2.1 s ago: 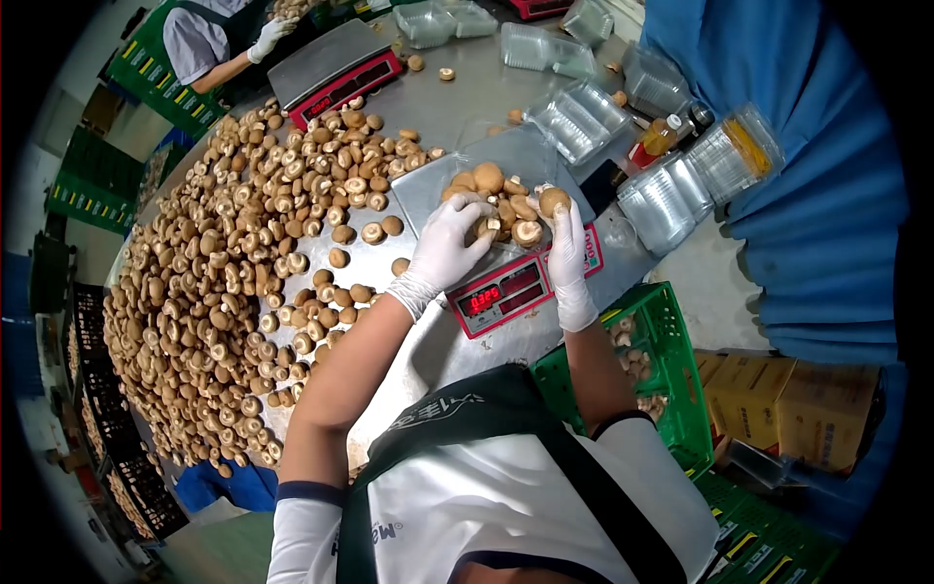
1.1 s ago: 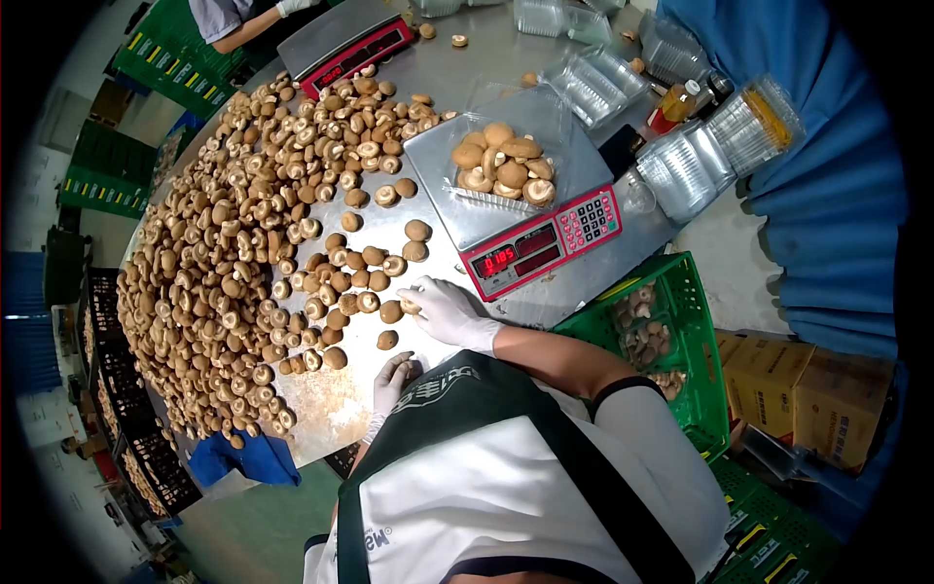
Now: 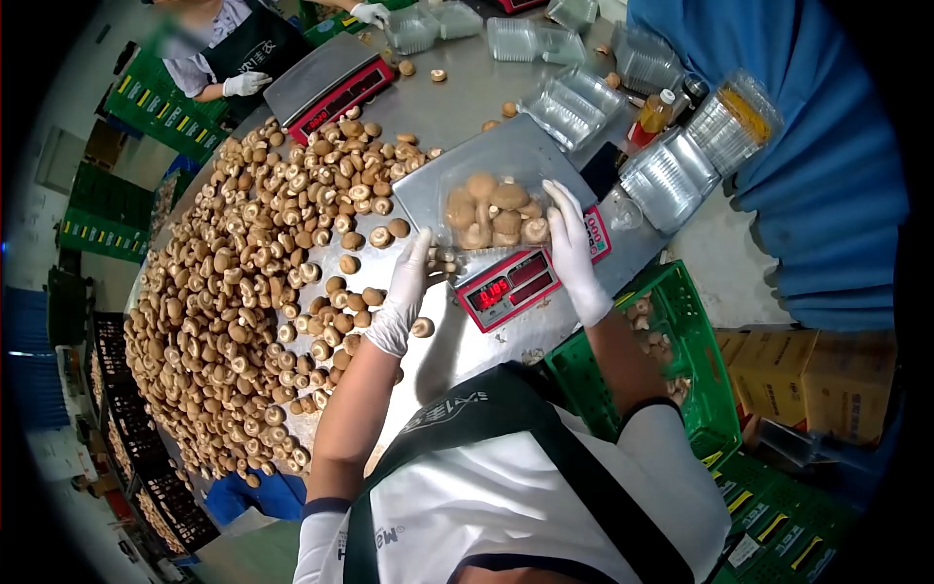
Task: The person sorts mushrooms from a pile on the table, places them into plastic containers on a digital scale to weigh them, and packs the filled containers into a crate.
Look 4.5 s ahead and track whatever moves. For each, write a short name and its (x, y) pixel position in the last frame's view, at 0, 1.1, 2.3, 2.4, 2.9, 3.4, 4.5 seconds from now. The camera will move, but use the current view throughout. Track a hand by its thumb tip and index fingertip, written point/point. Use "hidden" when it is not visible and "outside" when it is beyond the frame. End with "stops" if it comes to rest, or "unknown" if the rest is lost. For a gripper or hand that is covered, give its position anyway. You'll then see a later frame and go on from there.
clear plastic clamshell container: (496, 213) (484, 216) (478, 221) (478, 222) (478, 228) (478, 228) (681, 437)
left hand: (421, 229)/(441, 245) (480, 241)/(479, 204) (439, 267)/(437, 263) (445, 273)/(439, 269) (427, 299)/(432, 293) (382, 236)/(364, 216) (518, 378)/(526, 355)
right hand: (555, 209)/(549, 185) (501, 214)/(493, 191) (543, 219)/(539, 203) (540, 224)/(535, 210) (584, 221)/(576, 214) (598, 295)/(590, 282) (663, 450)/(659, 448)

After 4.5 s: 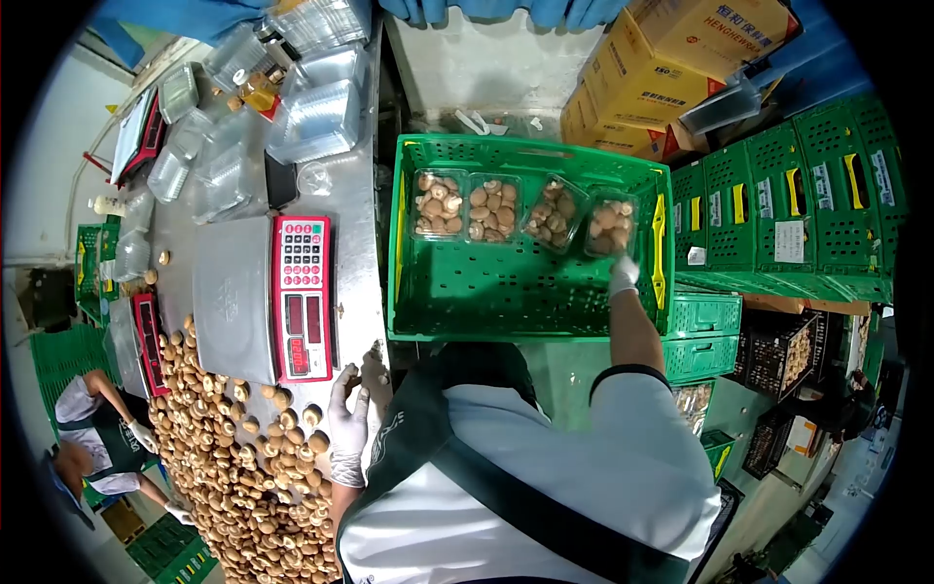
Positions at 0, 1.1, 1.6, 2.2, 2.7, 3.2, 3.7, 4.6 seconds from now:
clear plastic clamshell container: hidden (210, 182) (209, 188) (227, 323) (235, 319) stops
brown mushroom: hidden hidden hidden (299, 490) (296, 483) (239, 349) (228, 337) (228, 337)
pair of brown mushrooms: hidden hidden hidden hidden (270, 407) (270, 407) (270, 407) (265, 429)
left hand: (364, 390)/(351, 368) (354, 487)/(342, 481) (363, 494)/(356, 488) (302, 491)/(291, 492) (299, 499)/(291, 485) (342, 478)/(334, 469) stops
right hand: (617, 247)/(615, 249) (221, 205)/(219, 194) (219, 180)/(223, 172) (248, 314)/(239, 312) (294, 473)/(271, 470) (245, 364)/(221, 357) (274, 421)/(248, 413) (239, 416)/(251, 442)

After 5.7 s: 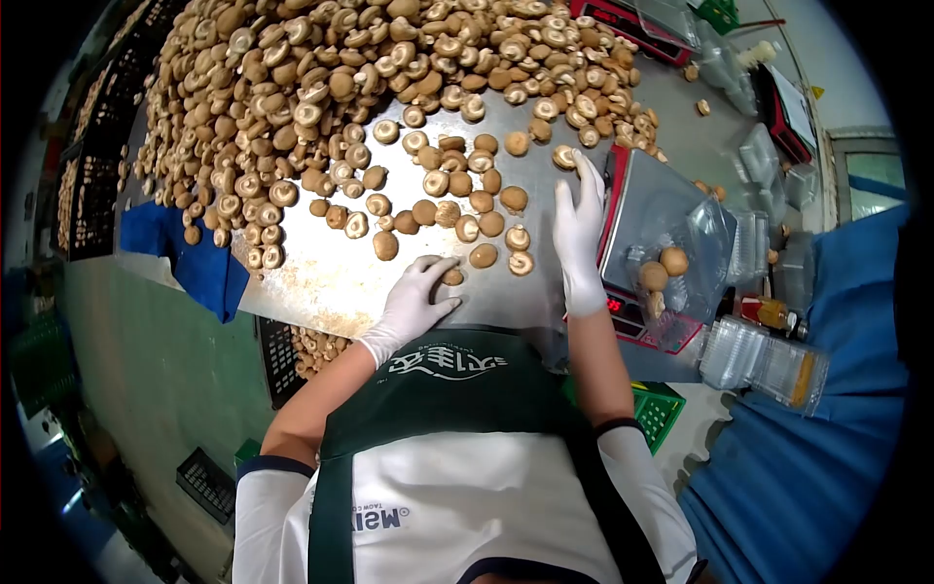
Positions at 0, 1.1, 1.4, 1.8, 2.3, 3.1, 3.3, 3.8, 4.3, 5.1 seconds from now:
small bunch of mushrooms: hidden hidden hidden hidden (419, 181) (395, 196) (374, 165) (368, 187) (378, 162) (397, 158)
left hand: (456, 298)/(454, 262) (393, 303)/(368, 269) (409, 315)/(387, 265) (391, 276)/(376, 239) (359, 276)/(343, 248) (330, 228)/(312, 211) (344, 236)/(336, 224) (324, 214)/(312, 195) (312, 238)/(296, 212) (314, 237)/(284, 215)
right hand: (567, 184)/(582, 156) (497, 283)/(533, 242) (457, 263)/(476, 218) (451, 163)/(451, 136) (413, 192)/(415, 167) (398, 196)/(394, 194) (357, 174)/(359, 166) (364, 200)/(374, 190) (372, 174)/(374, 155) (413, 128)/(389, 132)

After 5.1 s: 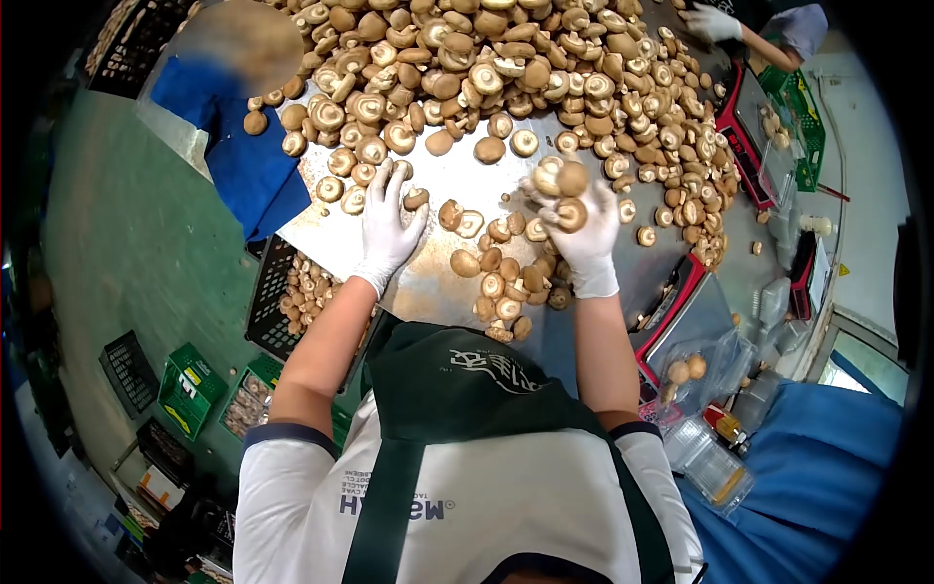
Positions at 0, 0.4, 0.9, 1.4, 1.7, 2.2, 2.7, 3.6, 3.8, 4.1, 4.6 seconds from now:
small bunch of mushrooms: (562, 187) (564, 132) (537, 130) (489, 276) (541, 313) (703, 376) stops
brown mushroom: hidden hidden hidden hidden hidden hidden hidden (518, 292) (493, 315) (464, 323) (438, 315)
left hand: (422, 205)/(403, 166) (429, 207)/(409, 169) (429, 221)/(392, 168) (470, 298)/(451, 255) (529, 347)/(536, 298) (474, 303)/(470, 264) (476, 344)/(486, 310) (493, 325)/(492, 281) (505, 341)/(508, 298) (468, 333)/(469, 308) (460, 324)/(454, 281)
right hand: (598, 174)/(562, 155) (556, 135)/(556, 119) (519, 140)/(529, 122) (486, 268)/(465, 260) (555, 335)/(550, 303) (702, 384)/(716, 377) (527, 357)/(527, 344) (537, 287)/(526, 279) (514, 322)/(505, 313) (573, 311)/(564, 310) (548, 338)/(548, 343)

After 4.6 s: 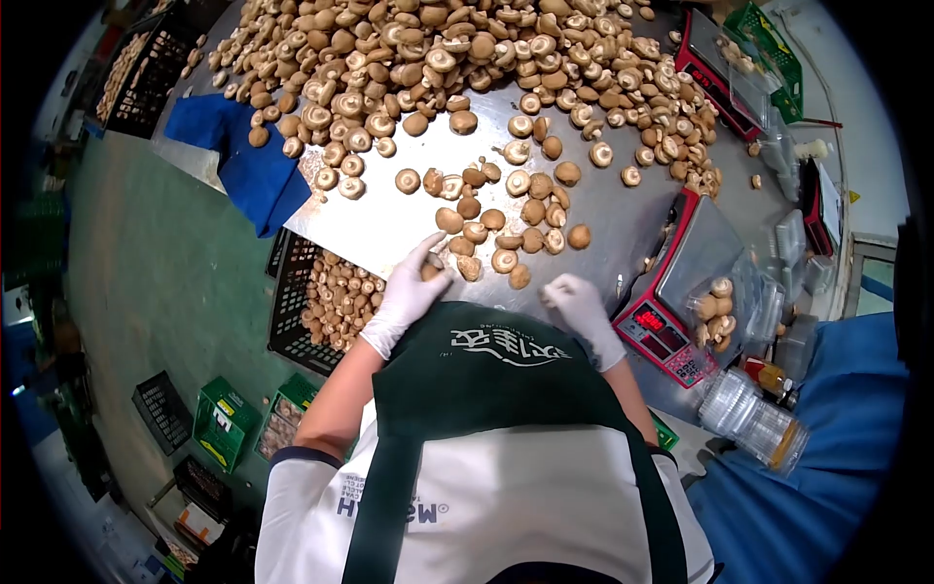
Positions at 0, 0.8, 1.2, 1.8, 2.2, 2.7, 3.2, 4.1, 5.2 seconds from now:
brown mushroom: (430, 270) (442, 267) (472, 260) (463, 239) (464, 220) (466, 215) hidden hidden hidden
pair of brown mushrooms: hidden hidden (563, 162) (582, 150) (544, 125) (543, 179) (574, 250) (713, 336) (713, 336)
left hand: (452, 275)/(441, 236) (467, 268)/(453, 223) (484, 267)/(482, 248) (466, 235)/(473, 223) (462, 229)/(455, 206) (460, 225)/(468, 208) (498, 237)/(521, 231) (466, 267)/(452, 218) (489, 284)/(468, 215)
right hand: (549, 287)/(550, 293) (537, 226)/(520, 223) (523, 225)/(515, 225) (601, 141)/(576, 142) (533, 126)/(539, 114) (550, 186)/(549, 160) (576, 263)/(586, 231) (701, 271)/(719, 246) (524, 210)/(524, 189)

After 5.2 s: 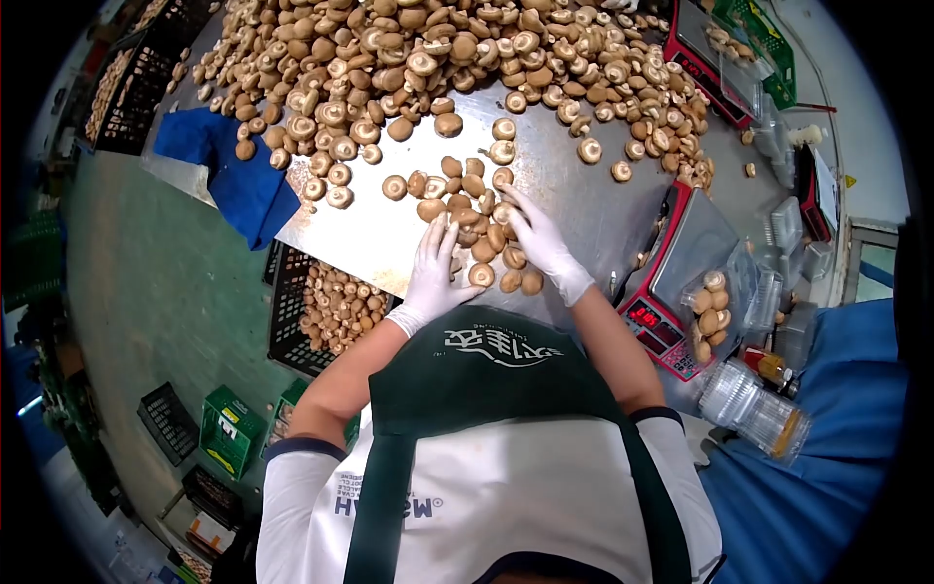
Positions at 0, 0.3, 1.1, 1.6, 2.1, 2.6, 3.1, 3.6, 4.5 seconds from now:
handful of brown mushrooms: (493, 248) (495, 254) (480, 256) (367, 292) (335, 296) hidden hidden hidden hidden
handful of brown mushrooms: (455, 182) (455, 182) (455, 182) (455, 182) (455, 182) (471, 189) (452, 195) (432, 197) hidden
left hand: (480, 287)/(455, 220) (470, 300)/(438, 231) (469, 283)/(464, 217) (373, 313)/(330, 269) (362, 305)/(317, 271) (450, 231)/(414, 158) (441, 219)/(423, 167) (422, 209)/(407, 182) (265, 341)/(270, 335)
right hand: (512, 212)/(512, 190) (547, 298)/(584, 241) (485, 297)/(499, 226) (391, 320)/(368, 257) (415, 252)/(420, 195) (499, 224)/(518, 147) (459, 228)/(457, 162) (446, 222)/(434, 168) (440, 273)/(428, 238)

